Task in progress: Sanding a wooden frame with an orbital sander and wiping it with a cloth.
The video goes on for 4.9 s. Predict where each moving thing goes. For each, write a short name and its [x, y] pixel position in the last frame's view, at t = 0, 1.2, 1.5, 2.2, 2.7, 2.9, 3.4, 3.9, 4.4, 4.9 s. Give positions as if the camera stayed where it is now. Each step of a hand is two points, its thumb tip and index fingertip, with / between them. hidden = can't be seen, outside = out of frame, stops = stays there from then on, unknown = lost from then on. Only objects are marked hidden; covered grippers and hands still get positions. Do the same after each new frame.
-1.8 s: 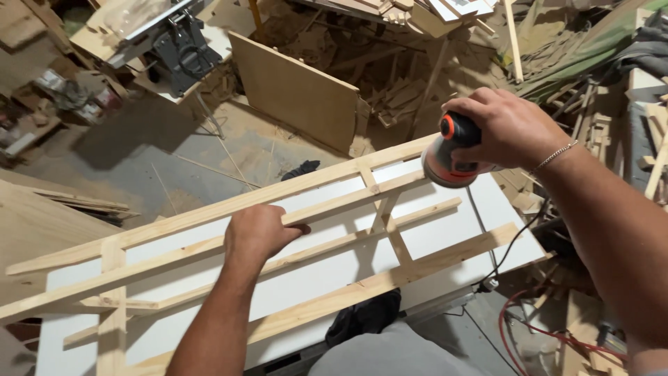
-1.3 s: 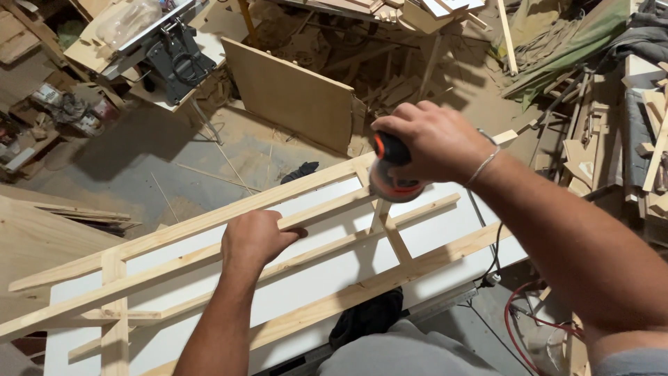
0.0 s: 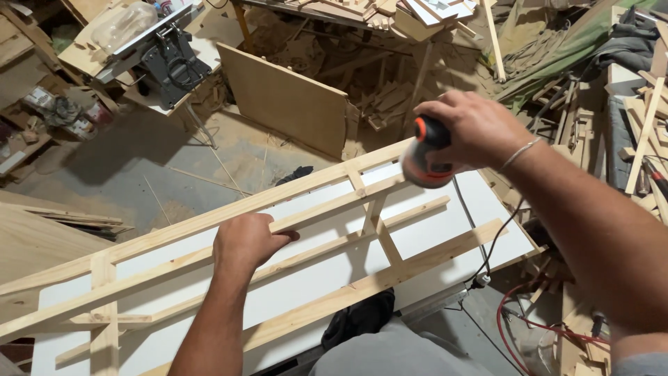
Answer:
orange and black orbital sander: [428, 156] [324, 202] [355, 189] [474, 142] [479, 148] [478, 150] [476, 150] [453, 150] [423, 142] [410, 143]
long pine wooden frame: [250, 261] [248, 258] [247, 260] [256, 254] [249, 255] [246, 246] [252, 256] [250, 257] stops
left hand: [287, 242]/[271, 237] [285, 245]/[270, 237] [287, 245]/[270, 239] [301, 241]/[287, 207] [308, 311]/[297, 301] [296, 291]/[284, 283] [301, 274]/[281, 273] [294, 238]/[269, 243] [288, 233]/[276, 231] [286, 228]/[274, 226]
right hand: [434, 163]/[421, 114] [318, 202]/[304, 155] [350, 191]/[337, 145] [473, 146]/[480, 97] [485, 154]/[498, 99] [484, 158]/[498, 97] [486, 162]/[495, 100] [459, 160]/[462, 102] [425, 146]/[419, 95] [411, 150]/[404, 99]

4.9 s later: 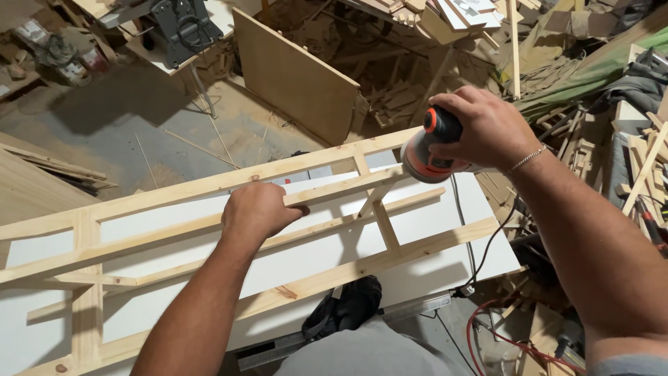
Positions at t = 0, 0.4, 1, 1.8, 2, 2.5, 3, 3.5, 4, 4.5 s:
orange and black orbital sander: [432, 147] [414, 147] [377, 155] [373, 151] [389, 146] [447, 133] [413, 141] [352, 157] [349, 156] [421, 138]
left hand: [294, 213]/[280, 209] [297, 206]/[282, 200] [308, 207]/[277, 208] [304, 205]/[273, 208] [305, 204]/[271, 209] [303, 201]/[272, 207] [303, 201]/[275, 204] [290, 206]/[277, 199] [291, 204]/[276, 197] [300, 200]/[265, 206]
right hand: [431, 155]/[435, 102] [415, 156]/[416, 102] [375, 158]/[369, 107] [372, 152]/[362, 102] [391, 153]/[385, 97] [448, 132]/[450, 82] [412, 141]/[409, 92] [351, 165]/[342, 112] [352, 165]/[341, 113] [419, 144]/[418, 91]

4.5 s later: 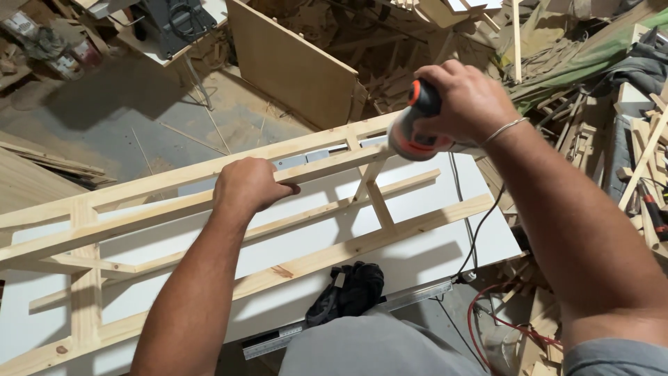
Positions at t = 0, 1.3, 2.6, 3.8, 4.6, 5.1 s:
orange and black orbital sander: [420, 123] [356, 145] [481, 122] [547, 232] [506, 228] [508, 224]
long pine wooden frame: [245, 219] [248, 221] [248, 225] [275, 224] [316, 200] [285, 209]
left hand: [299, 189]/[264, 196] [291, 196]/[274, 191] [304, 200]/[272, 198] [310, 217]/[277, 219] [363, 150]/[370, 142] [293, 159]/[290, 148]
right hand: [418, 129]/[416, 74] [352, 152]/[343, 99] [471, 123]/[480, 67] [542, 230]/[559, 200] [496, 231]/[508, 206] [503, 229]/[511, 202]

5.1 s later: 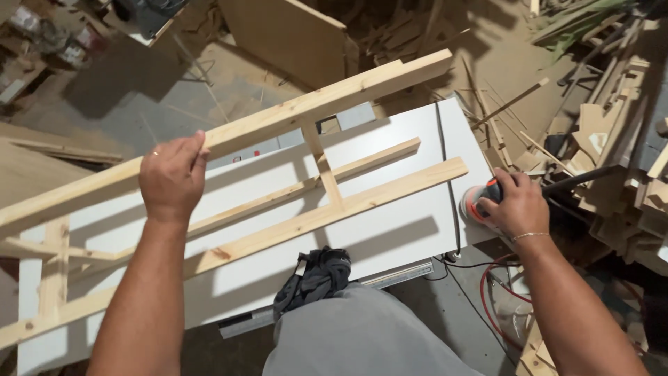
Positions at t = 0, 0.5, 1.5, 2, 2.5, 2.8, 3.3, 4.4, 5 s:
long pine wooden frame: [204, 204] [197, 204] [204, 193] [197, 215] [200, 234] [185, 236] [175, 220] [177, 217] outside
left hand: [206, 148]/[203, 136] [204, 151]/[194, 127] [221, 181]/[193, 165] [238, 206]/[207, 193] [242, 235]/[225, 231] [240, 228]/[217, 222] [236, 195]/[207, 185] [217, 265]/[233, 264] outside/[4, 95]
right hand: [485, 203]/[497, 171] [481, 203]/[494, 171] [477, 200]/[491, 170] [475, 196]/[489, 167] [472, 200]/[487, 169] [468, 191]/[486, 166] [281, 204]/[276, 167] [197, 182]/[217, 163] [123, 19]/[148, 2]

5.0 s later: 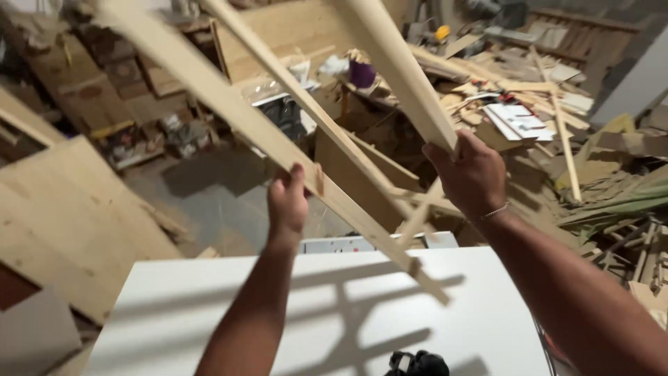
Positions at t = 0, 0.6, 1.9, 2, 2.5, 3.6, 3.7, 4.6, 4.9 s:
long pine wooden frame: [313, 120] [438, 116] [335, 250] [341, 250] [328, 294] [296, 253] [293, 249] [281, 254] [291, 242]
black cloth: [417, 366] [417, 366] [486, 288] [453, 300] [427, 311] [425, 318] [427, 337] [452, 254] [423, 277]
left hand: [298, 162]/[298, 167] [392, 102]/[371, 112] [279, 269]/[260, 280] [284, 269]/[263, 281] [306, 291]/[288, 298] unknown
right hand: [430, 148]/[443, 144] [520, 126]/[500, 136] [464, 305]/[477, 299] [415, 317]/[410, 302] [448, 351]/[446, 345] [440, 335]/[450, 335] [444, 341]/[454, 346] [510, 231]/[513, 231] [441, 343]/[439, 349]

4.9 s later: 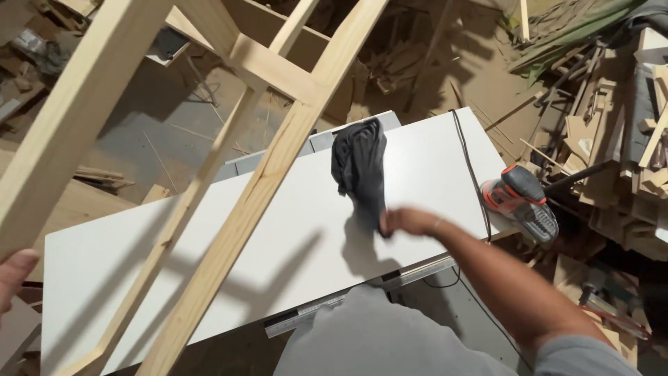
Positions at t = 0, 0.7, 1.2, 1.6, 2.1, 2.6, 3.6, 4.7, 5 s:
orange and black orbital sander: [519, 200] [519, 200] [519, 200] [519, 200] [501, 186] [546, 175] [448, 109] [363, 126] [412, 114]
long pine wooden frame: [198, 172] [255, 233] [262, 225] [267, 219] [286, 203] [283, 206] [249, 209] [239, 217] [242, 218]
black cloth: [361, 169] [370, 207] stops
left hand: [34, 248]/[37, 236] [209, 252]/[192, 255] [244, 218]/[226, 212] [285, 201]/[270, 191] [383, 166]/[356, 160] [383, 167]/[357, 162] [322, 175]/[297, 172] [326, 178]/[292, 179] [323, 180]/[292, 179]
right hand: [384, 229]/[383, 234] [486, 191]/[461, 183] [460, 214]/[455, 218] [488, 217]/[491, 227] [497, 191]/[504, 164] [553, 168]/[571, 144] [447, 112]/[430, 60] [356, 130]/[345, 78] [409, 117]/[402, 62]

